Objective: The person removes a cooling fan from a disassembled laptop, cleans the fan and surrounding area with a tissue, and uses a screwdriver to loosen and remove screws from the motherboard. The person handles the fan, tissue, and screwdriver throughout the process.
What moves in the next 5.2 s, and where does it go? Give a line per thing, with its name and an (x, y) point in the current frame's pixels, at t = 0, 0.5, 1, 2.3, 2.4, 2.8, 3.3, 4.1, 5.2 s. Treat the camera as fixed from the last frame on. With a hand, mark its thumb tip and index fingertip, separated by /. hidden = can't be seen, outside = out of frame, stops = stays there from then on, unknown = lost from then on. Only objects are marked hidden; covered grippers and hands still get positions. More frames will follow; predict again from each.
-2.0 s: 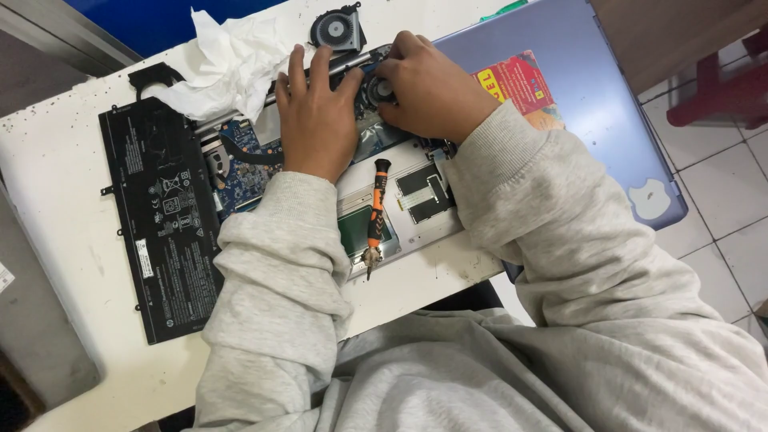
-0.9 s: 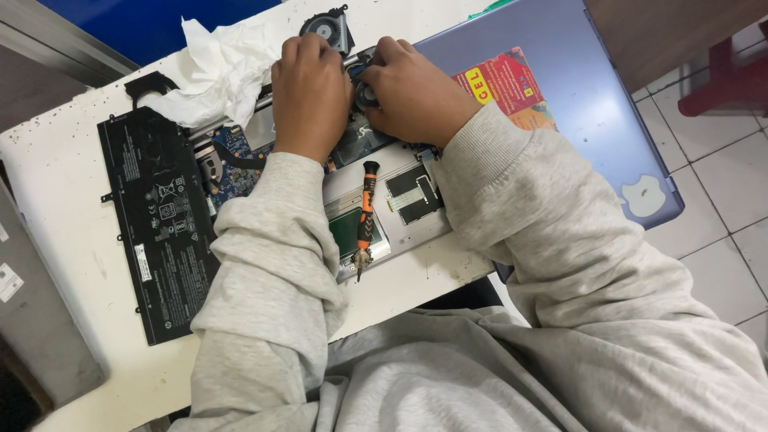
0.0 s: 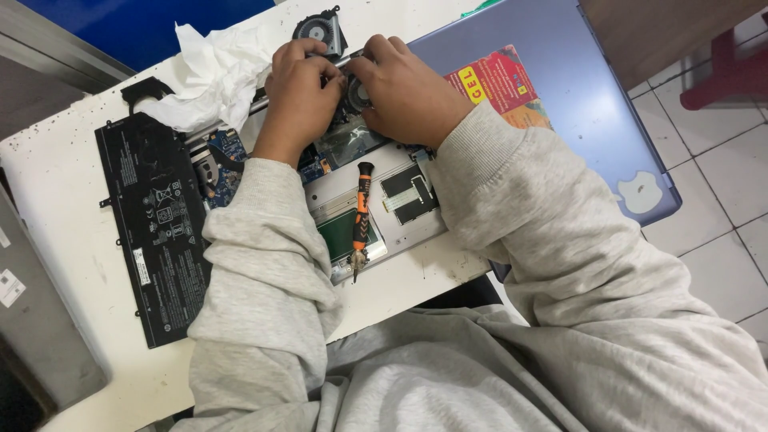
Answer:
left hand: (343, 79)/(339, 84) (333, 78)/(333, 79) (316, 86)/(334, 84) (320, 109)/(341, 101) (320, 108)/(342, 100) (323, 107)/(343, 102) (319, 109)/(342, 101) (327, 105)/(339, 95) (353, 108)/(346, 83)
right hand: (368, 109)/(354, 72) (369, 109)/(353, 78) (365, 103)/(355, 88) (364, 105)/(351, 88) (365, 106)/(349, 87) (364, 105)/(347, 88) (368, 105)/(351, 92) (370, 101)/(347, 76) (375, 90)/(388, 86)

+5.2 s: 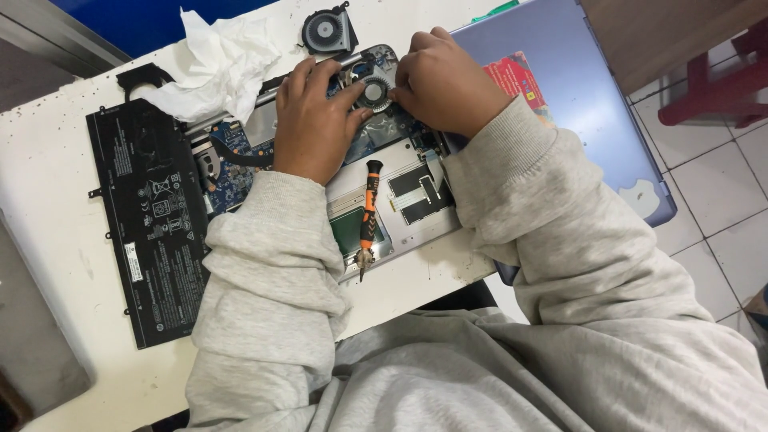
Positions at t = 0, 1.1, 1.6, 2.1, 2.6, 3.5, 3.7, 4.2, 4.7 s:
right hand: (389, 94)/(402, 91) (404, 87)/(409, 86) (421, 72)/(418, 80) (415, 79)/(413, 78) (416, 80)/(412, 79) (409, 84)/(391, 79) (414, 85)/(388, 87) (425, 83)/(387, 82) (410, 75)/(391, 68)

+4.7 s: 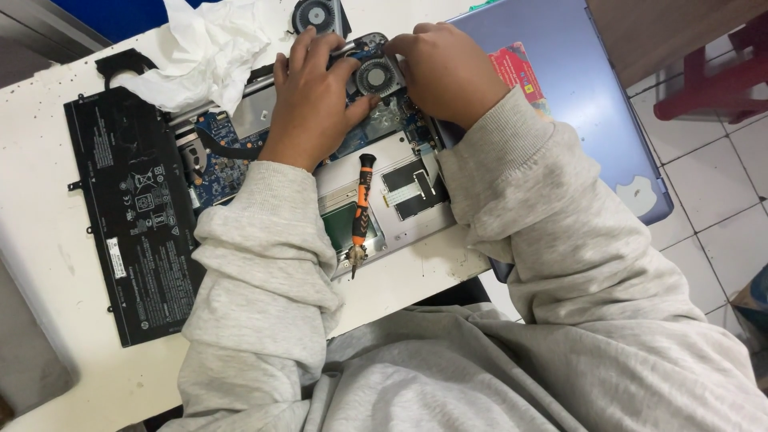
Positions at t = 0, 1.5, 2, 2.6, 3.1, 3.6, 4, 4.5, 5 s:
right hand: (407, 60)/(388, 52) (412, 59)/(392, 71) (401, 61)/(384, 62) (385, 89)/(390, 68) (391, 96)/(386, 70) (397, 95)/(394, 72) (399, 85)/(384, 70) (392, 90)/(386, 72) (425, 31)/(420, 13)

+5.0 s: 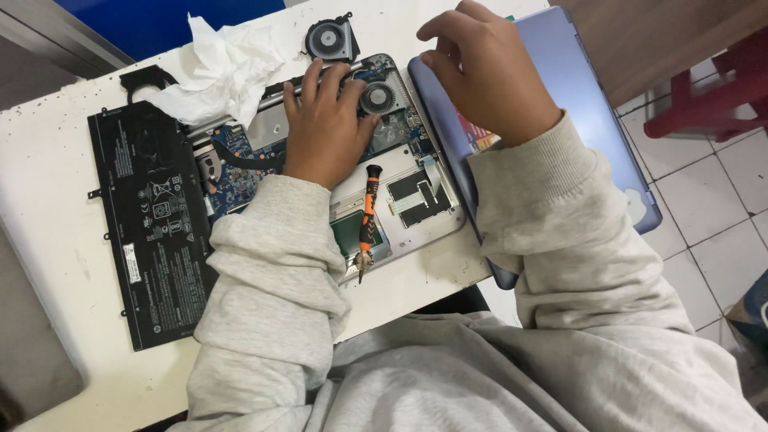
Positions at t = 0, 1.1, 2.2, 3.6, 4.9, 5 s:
silver and black cooling fan: (378, 97) (379, 100) (378, 101) (370, 96) (359, 95) (357, 98)
orange and black screwdriver: (367, 221) (374, 234) (337, 249) stops
left hand: (376, 116)/(361, 86) (379, 119)/(360, 90) (379, 114)/(363, 87) (231, 56)/(233, 17) (138, 112)/(156, 93) (110, 129)/(122, 110)
right hand: (427, 55)/(423, 38) (382, 210)/(386, 212) (478, 137)/(470, 133) (381, 90)/(386, 94) (367, 83)/(369, 93) (362, 86)/(364, 95)

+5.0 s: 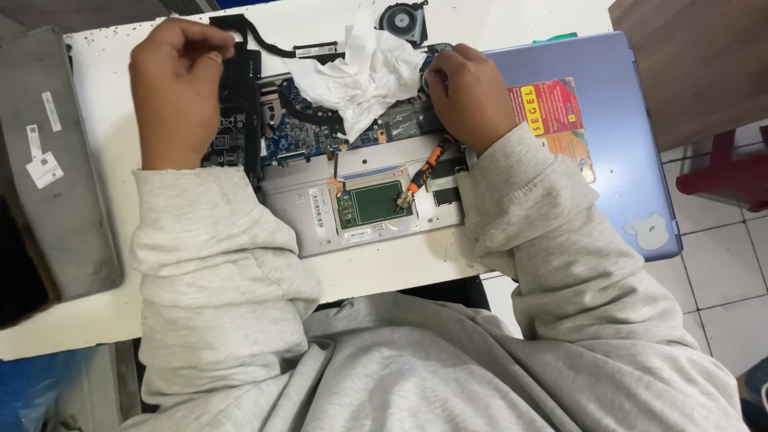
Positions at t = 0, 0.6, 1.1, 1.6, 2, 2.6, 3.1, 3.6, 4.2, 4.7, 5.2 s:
crumpled white tissue: (360, 76) (360, 76) (360, 76) (360, 76) (360, 76) (360, 76) (360, 76) (360, 76) (360, 76) (364, 67) (351, 46)
black laptop battery: (233, 132) (213, 136) (161, 112) (99, 170) (97, 154) (89, 104) (86, 96) (100, 99) (240, 140) (244, 160) (244, 160)
black curved tweezers: hidden hidden hidden (189, 176) (189, 176) hidden hidden hidden (497, 44) (531, 37) (489, 61)
left hand: (211, 57)/(227, 42) (269, 118)/(192, 84) (195, 94)/(121, 56) (92, 134)/outside (134, 131)/(9, 78) (148, 108)/(30, 52) (145, 98)/(28, 45) (154, 90)/(41, 45) (299, 133)/(238, 91) (401, 115)/(411, 89) (337, 92)/(336, 29)
right hand: (436, 70)/(434, 79) (419, 78)/(420, 83) (421, 79)/(423, 85) (411, 80)/(414, 85) (229, 149)/(224, 147) (189, 174)/(165, 148) (204, 199)/(183, 180) (227, 120)/(217, 108) (506, 105)/(483, 44) outside/(513, 27) (463, 93)/(469, 82)

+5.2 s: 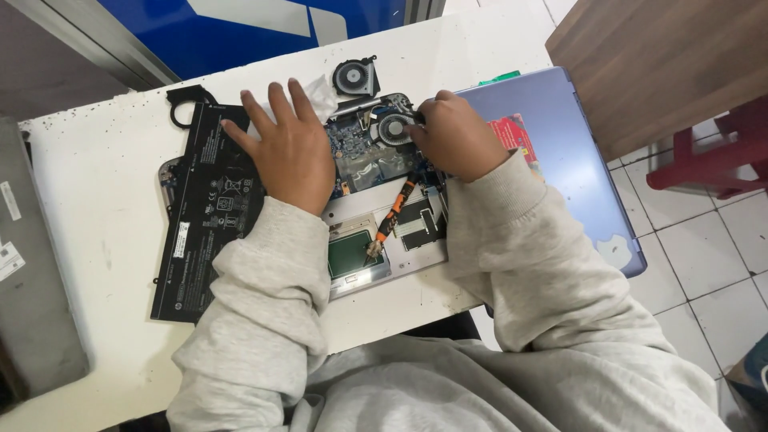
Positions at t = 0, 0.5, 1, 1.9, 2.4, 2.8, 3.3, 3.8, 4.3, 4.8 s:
black curved tweezers: (427, 109) (417, 114) (427, 113) (434, 97) (425, 110) (423, 111) (424, 113) (420, 118) (448, 99) (450, 102)
left hand: (300, 142)/(292, 88) (381, 129)/(383, 110) (402, 143)/(387, 102) (383, 124)/(394, 96) (392, 138)/(393, 111) (388, 140)/(391, 116) (385, 135)/(391, 114) (391, 141)/(391, 117) (397, 140)/(400, 120) (401, 142)/(403, 125)
right hand: (417, 130)/(423, 118) (415, 134)/(416, 123) (425, 118)/(430, 128) (427, 118)/(425, 117) (424, 125)/(420, 108) (431, 126)/(423, 106) (424, 127)/(418, 115) (422, 124)/(422, 130) (449, 112)/(438, 109) (452, 113)/(440, 108)

